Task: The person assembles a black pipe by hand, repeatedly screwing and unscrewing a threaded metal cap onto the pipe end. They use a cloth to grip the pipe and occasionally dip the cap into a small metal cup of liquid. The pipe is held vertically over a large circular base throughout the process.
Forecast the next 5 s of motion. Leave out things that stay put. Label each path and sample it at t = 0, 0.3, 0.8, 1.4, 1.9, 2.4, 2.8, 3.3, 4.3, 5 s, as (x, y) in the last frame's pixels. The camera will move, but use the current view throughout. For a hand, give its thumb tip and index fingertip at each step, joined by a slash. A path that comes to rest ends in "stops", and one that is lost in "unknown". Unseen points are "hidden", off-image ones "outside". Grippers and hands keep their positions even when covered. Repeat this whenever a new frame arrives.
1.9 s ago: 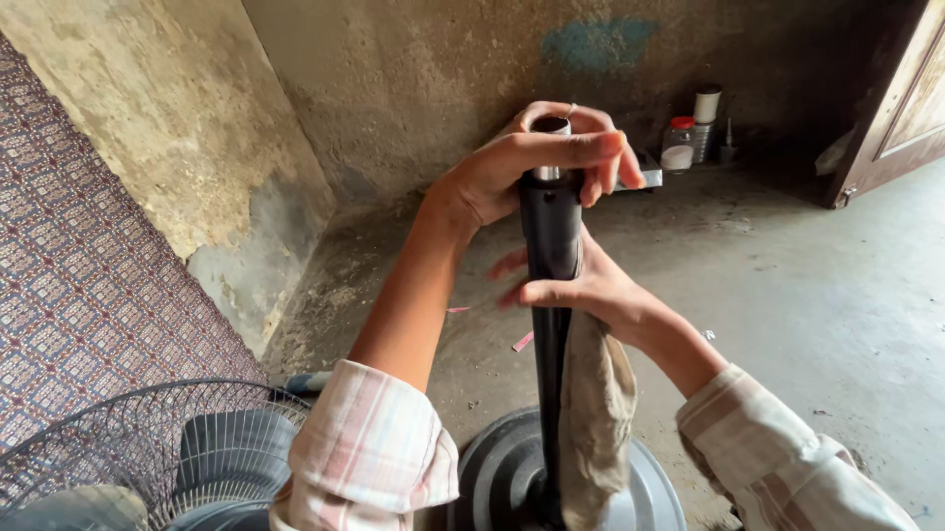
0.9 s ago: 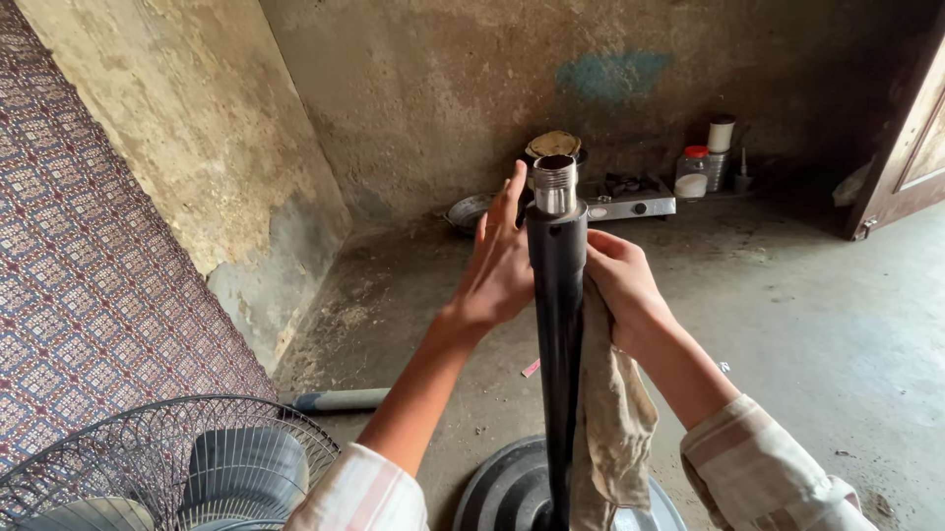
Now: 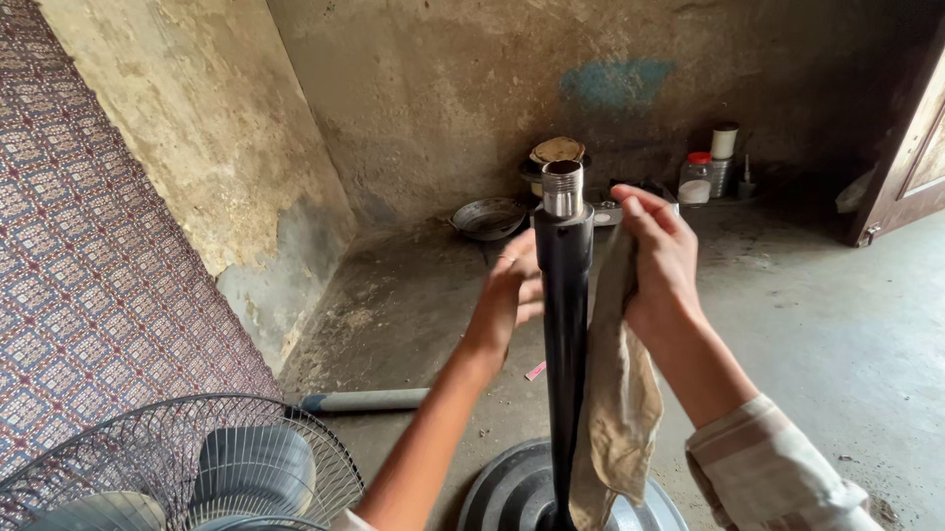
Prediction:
black fan stand pipe with threaded tip and round base: (565, 354) (565, 354) (557, 372) (552, 381) (553, 373) (553, 368) (554, 363) (557, 381) (549, 383) (547, 370)
beige cloth rag: (617, 376) (616, 347) (490, 412) (593, 354) (588, 359) (591, 362) (591, 358) (591, 384) (589, 389) (582, 370)
left hand: (538, 247)/(544, 225) (560, 298)/(523, 220) (547, 278)/(488, 213) (588, 241)/(555, 223) (593, 245)/(570, 240) (591, 264)/(568, 260) (594, 259)/(584, 258) (593, 261)/(579, 255) (590, 271)/(582, 268) (589, 249)/(562, 244)
right hand: (628, 196)/(615, 187) (650, 180)/(632, 168) (545, 193)/(565, 160) (488, 163)/(503, 166) (499, 178)/(526, 197) (498, 194)/(535, 211) (502, 169)/(505, 179) (515, 118)/(520, 135) (478, 128)/(521, 163) (495, 191)/(527, 207)

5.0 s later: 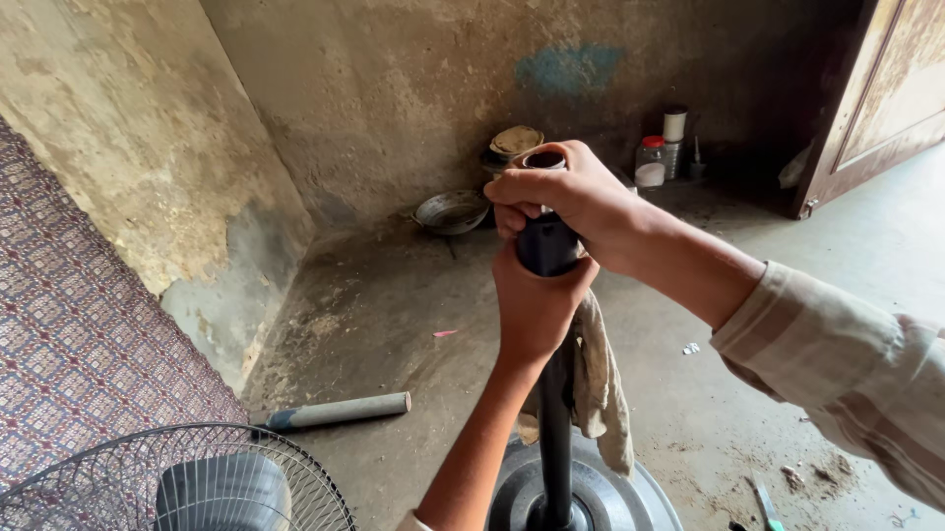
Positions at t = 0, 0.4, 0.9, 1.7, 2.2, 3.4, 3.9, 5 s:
black fan stand pipe with threaded tip and round base: (554, 376) (556, 386) (554, 412) (557, 380) (579, 419) (584, 400) (552, 373) (637, 375)
beige cloth rag: (598, 376) (601, 378) (597, 385) (606, 384) (622, 379) (632, 404) (598, 373) (625, 349)
left hand: (595, 247)/(565, 244) (595, 246)/(565, 240) (596, 242)/(554, 227) (599, 263)/(572, 254) (627, 229)/(580, 217) (625, 262)/(594, 254) (591, 256)/(563, 252) (793, 301)/(802, 264)
right hand: (494, 191)/(530, 207) (500, 181)/(526, 202) (483, 167)/(506, 195) (494, 197)/(528, 210) (541, 160)/(546, 176) (515, 189)/(546, 205) (481, 180)/(517, 198) outside

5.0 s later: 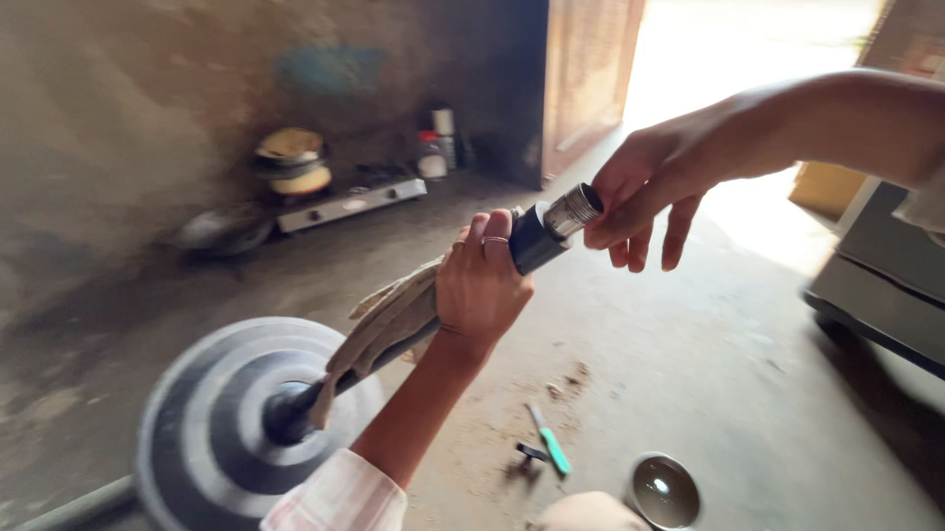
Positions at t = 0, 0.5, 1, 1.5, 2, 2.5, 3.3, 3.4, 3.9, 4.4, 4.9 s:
black fan stand pipe with threaded tip and round base: (399, 342) (493, 344) (518, 341) (515, 337) (512, 341) (517, 346) (502, 333) (500, 323) (515, 334) (511, 360) (517, 357)
beige cloth rag: (384, 322) (474, 322) (501, 319) (499, 316) (498, 321) (511, 324) (494, 312) (490, 303) (501, 311) (505, 337) (511, 335)
left hand: (508, 248)/(502, 216) (619, 307)/(632, 290) (664, 302)/(679, 282) (652, 287)/(667, 263) (651, 286)/(665, 262) (672, 326)/(694, 303) (654, 286)/(670, 255) (647, 270)/(663, 236) (666, 298)/(681, 275) (674, 349)/(695, 334) (672, 353)/(699, 332)
right hand: (596, 239)/(604, 251) (707, 348)/(731, 345) (766, 351)/(772, 339) (754, 303)/(766, 306) (758, 290)/(761, 294) (769, 383)/(779, 371) (761, 287)/(768, 291) (737, 259)/(756, 255) (778, 355)/(795, 353) (786, 409)/(810, 409) (767, 400)/(796, 399)

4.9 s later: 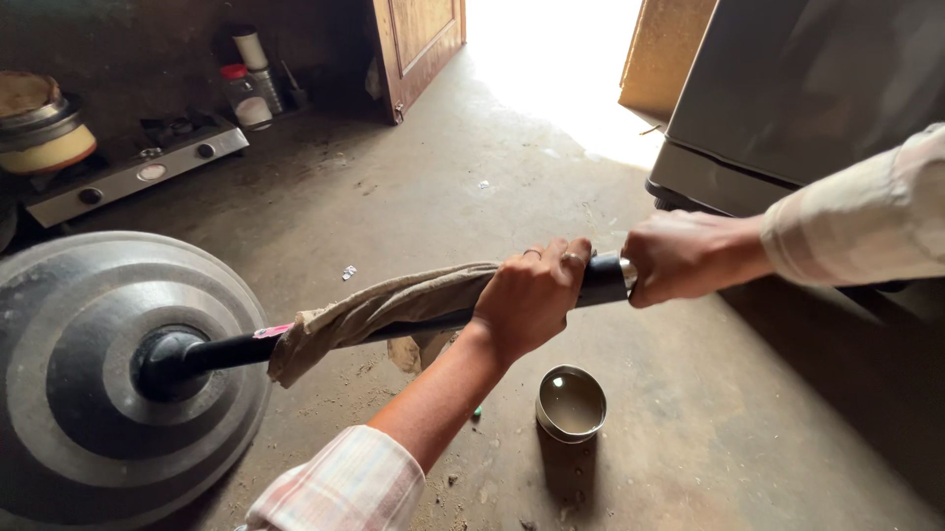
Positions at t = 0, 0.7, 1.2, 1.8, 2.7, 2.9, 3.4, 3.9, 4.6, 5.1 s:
black fan stand pipe with threaded tip and round base: (391, 330) (384, 311) (385, 305) (397, 356) (443, 421) (406, 405) (445, 397) (446, 398) (434, 408) (440, 393)
beige cloth rag: (376, 307) (374, 289) (364, 282) (387, 335) (528, 347) (560, 371) (475, 410) (459, 416) (460, 416) (462, 399)
left hand: (552, 277)/(572, 248) (539, 260)/(556, 227) (545, 257)/(561, 228) (579, 329)/(595, 310) (522, 243)/(509, 288) (560, 313)/(548, 352) (594, 435)/(616, 396) (599, 436)/(603, 423) (599, 438)/(614, 417) (607, 442)/(623, 424)
right hand: (645, 297)/(668, 288) (630, 257)/(638, 254) (628, 264)/(641, 265) (662, 344)/(675, 339) (641, 459)/(637, 457) (640, 451)/(637, 449) (652, 456)/(655, 446) (663, 503)/(672, 488) (661, 481)/(673, 475) (682, 506)/(690, 481)

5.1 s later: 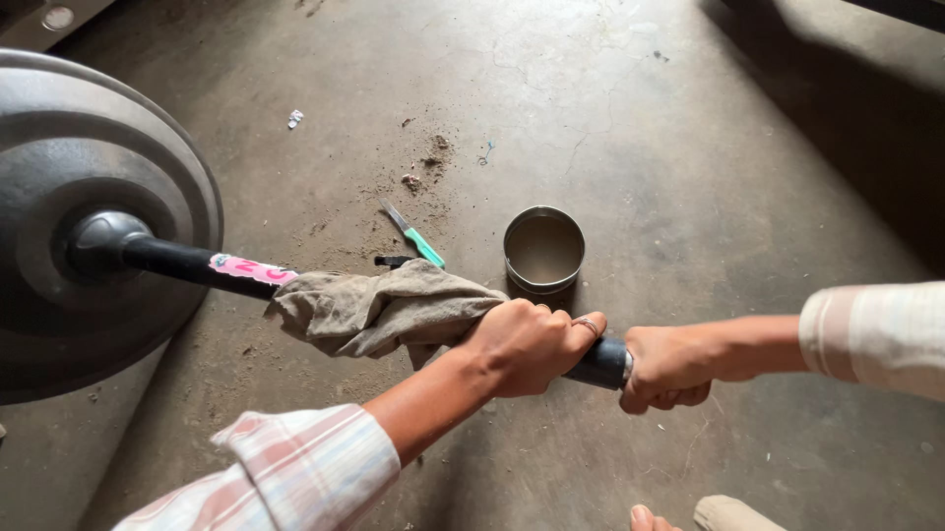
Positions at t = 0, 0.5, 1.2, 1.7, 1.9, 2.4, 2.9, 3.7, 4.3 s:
black fan stand pipe with threaded tip and round base: (354, 302) (346, 306) (337, 284) (334, 270) (339, 273) (346, 279) (343, 294) (320, 294) (251, 283)
beige cloth rag: (384, 307) (387, 313) (375, 288) (377, 277) (375, 279) (378, 288) (376, 307) (367, 304) (284, 279)
left hand: (561, 344)/(581, 324) (550, 359)/(576, 336) (539, 315)/(568, 290) (549, 305)/(572, 284) (544, 308)/(568, 283) (559, 318)/(572, 299) (560, 315)/(561, 309) (549, 308)/(562, 291) (485, 287)/(519, 237)
right hand: (641, 414)/(654, 389) (619, 398)/(636, 390) (619, 325)/(626, 313) (611, 344)/(613, 341) (618, 350)/(625, 346) (615, 393)/(642, 381) (628, 383)/(643, 351) (612, 353)/(631, 347) (567, 340)/(614, 326)

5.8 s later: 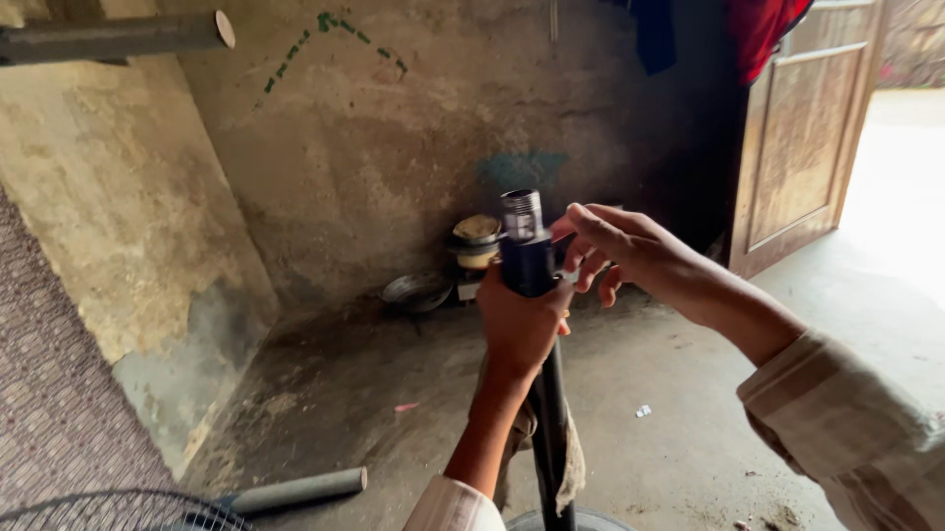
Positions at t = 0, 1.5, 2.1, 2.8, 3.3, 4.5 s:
black fan stand pipe with threaded tip and round base: (546, 406) (574, 398) (561, 408) (576, 415) (576, 399) (570, 391)
beige cloth rag: (567, 450) (631, 292) (610, 418) (637, 338) (624, 394) (632, 416)
left hand: (569, 277)/(553, 264) (506, 242)/(577, 251) (534, 236)/(542, 228) (530, 217)/(531, 190) (447, 165)/(551, 161) (606, 218)/(617, 196)
right hand: (576, 212)/(550, 241) (638, 195)/(621, 216) (585, 422)/(594, 415) (619, 218)/(613, 238) (581, 289)/(537, 286) (565, 324)/(522, 305)

